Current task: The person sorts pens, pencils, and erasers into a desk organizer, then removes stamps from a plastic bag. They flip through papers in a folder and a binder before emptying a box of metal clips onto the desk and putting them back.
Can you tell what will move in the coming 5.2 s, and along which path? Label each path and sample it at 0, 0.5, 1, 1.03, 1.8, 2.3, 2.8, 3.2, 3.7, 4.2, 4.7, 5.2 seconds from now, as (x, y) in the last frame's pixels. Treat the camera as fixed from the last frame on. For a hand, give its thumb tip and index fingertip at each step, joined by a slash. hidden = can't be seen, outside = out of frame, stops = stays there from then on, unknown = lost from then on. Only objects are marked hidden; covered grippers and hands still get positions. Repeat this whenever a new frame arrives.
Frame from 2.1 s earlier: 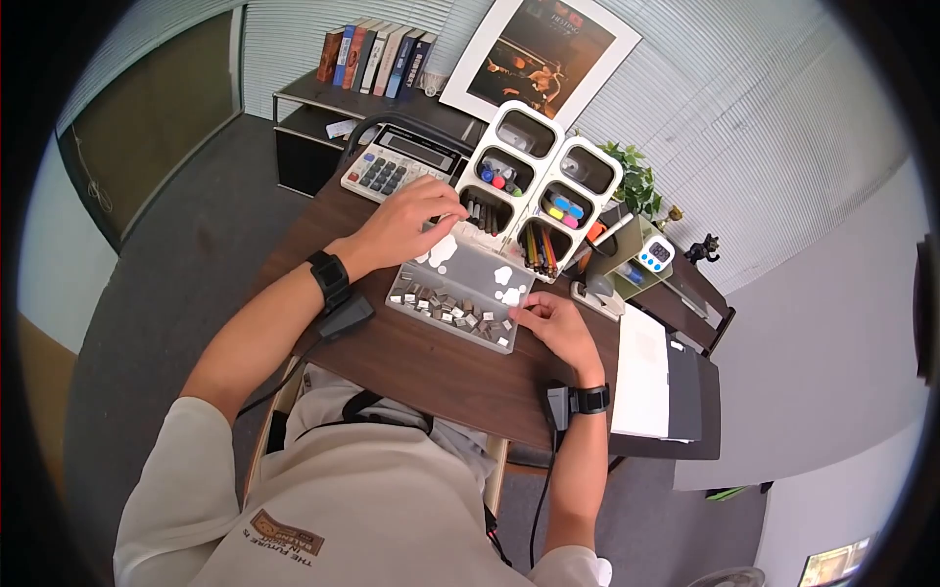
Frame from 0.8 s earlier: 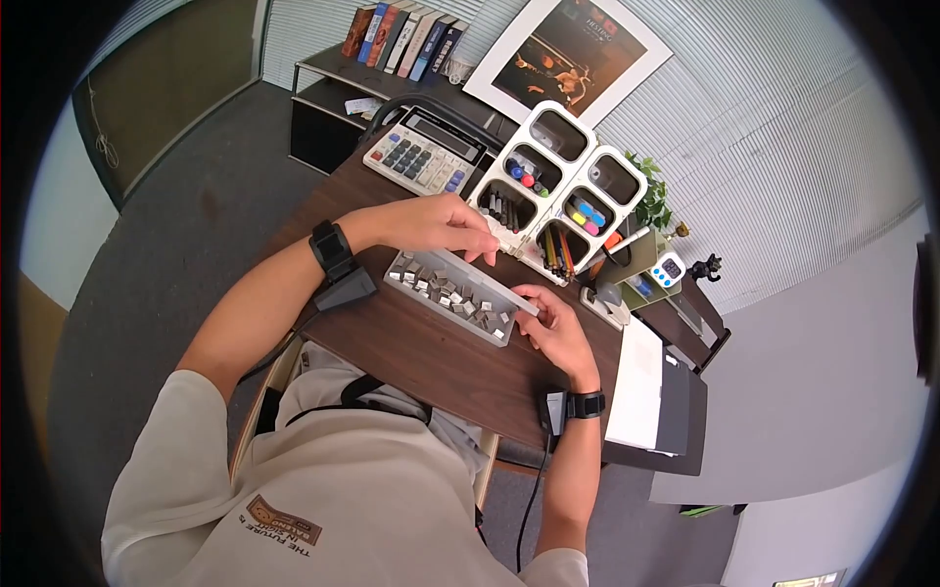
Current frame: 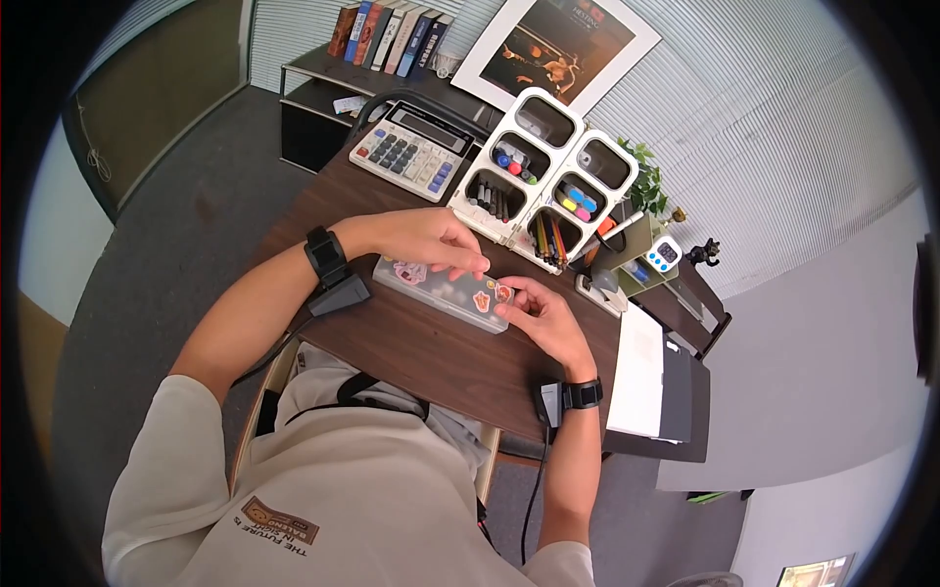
translucent plastic case with stickers: (445, 292) (445, 293) (444, 296) (444, 296) (445, 293) (447, 291) (450, 286) (454, 286) (405, 236) (386, 195) (392, 192) (380, 193)
left hand: (474, 268)/(472, 280) (474, 275)/(469, 269) (475, 275)/(467, 269) (475, 274)/(467, 269) (473, 274)/(468, 268) (472, 273)/(470, 268) (475, 276)/(476, 270) (473, 312)/(497, 282) (412, 276)/(446, 242) (391, 229)/(425, 201) (400, 227)/(431, 197) (524, 190)/(507, 203)
right hand: (497, 310)/(499, 286) (495, 308)/(499, 288) (496, 306)/(497, 287) (496, 306)/(498, 288) (496, 307)/(498, 285) (496, 306)/(499, 287) (497, 308)/(499, 288) (518, 294)/(504, 291) (516, 295)/(503, 289) (518, 295)/(504, 290) (518, 294)/(504, 290) (521, 287)/(504, 286)

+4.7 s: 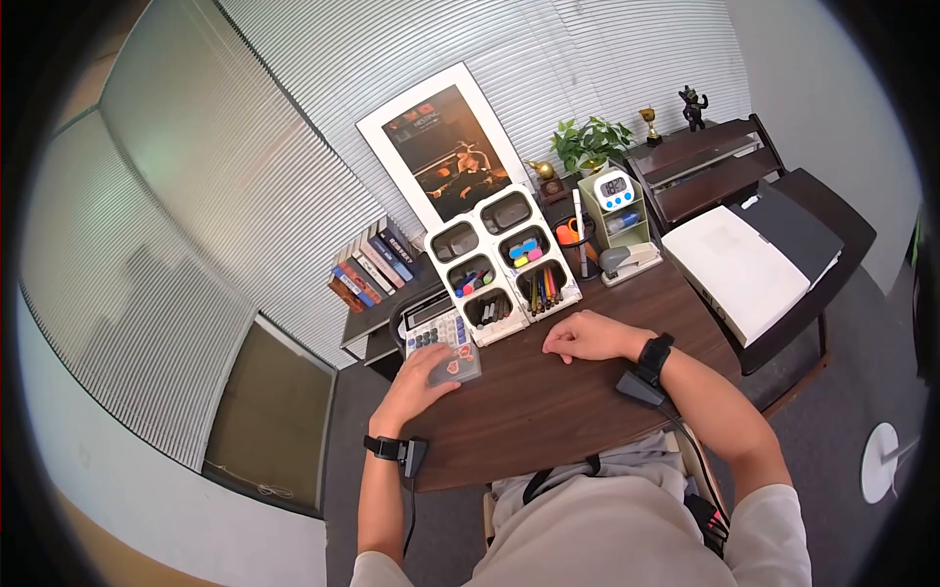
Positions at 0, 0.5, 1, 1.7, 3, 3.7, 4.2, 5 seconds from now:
left hand: (454, 384)/(452, 352) (472, 300)/(477, 314) (484, 326)/(478, 346) (546, 358)/(544, 372) (542, 355)/(543, 370) unknown

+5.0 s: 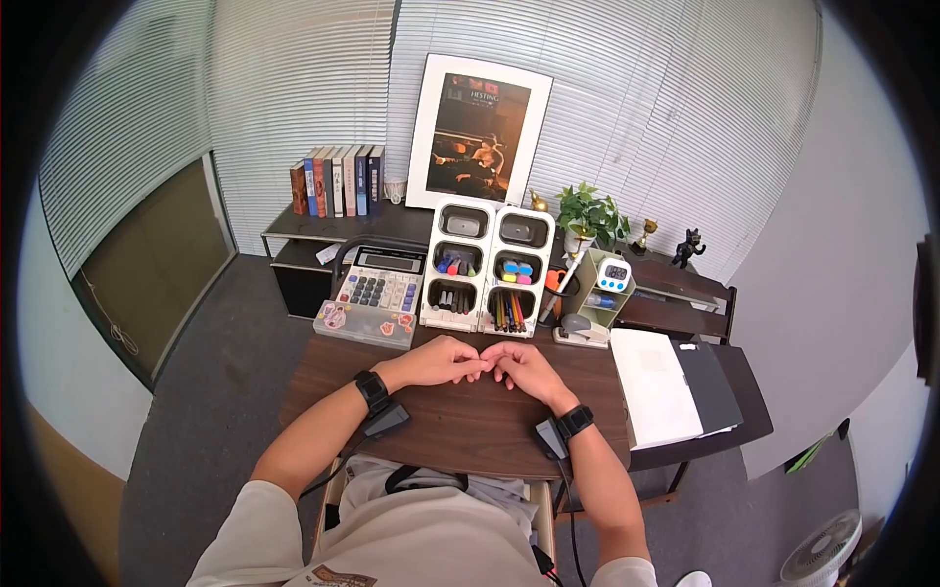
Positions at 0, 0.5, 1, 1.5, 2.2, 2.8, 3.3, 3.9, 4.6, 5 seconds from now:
bunch of colored pencils: (508, 310) (508, 310) (508, 310) (508, 310) (508, 310) (510, 317) (506, 328) (473, 386) (476, 390) (481, 396)

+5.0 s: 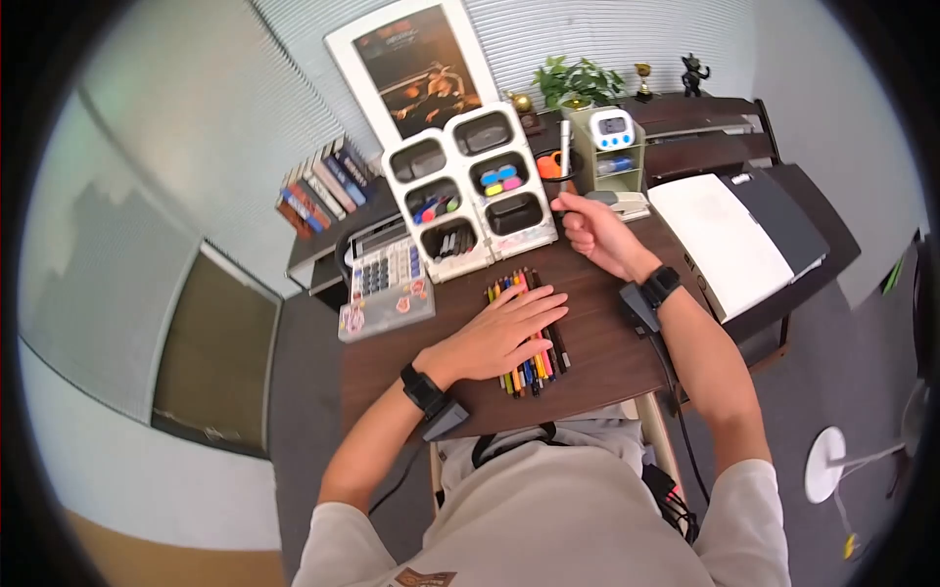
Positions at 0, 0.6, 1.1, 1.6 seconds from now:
bunch of colored pencils: (526, 332) (544, 326) (529, 331) (525, 334)
left hand: (546, 349)/(565, 311) (580, 332)/(593, 288) (533, 358)/(552, 304) (530, 371)/(547, 311)
right hand: (564, 195)/(552, 208) (556, 206)/(545, 220) stops

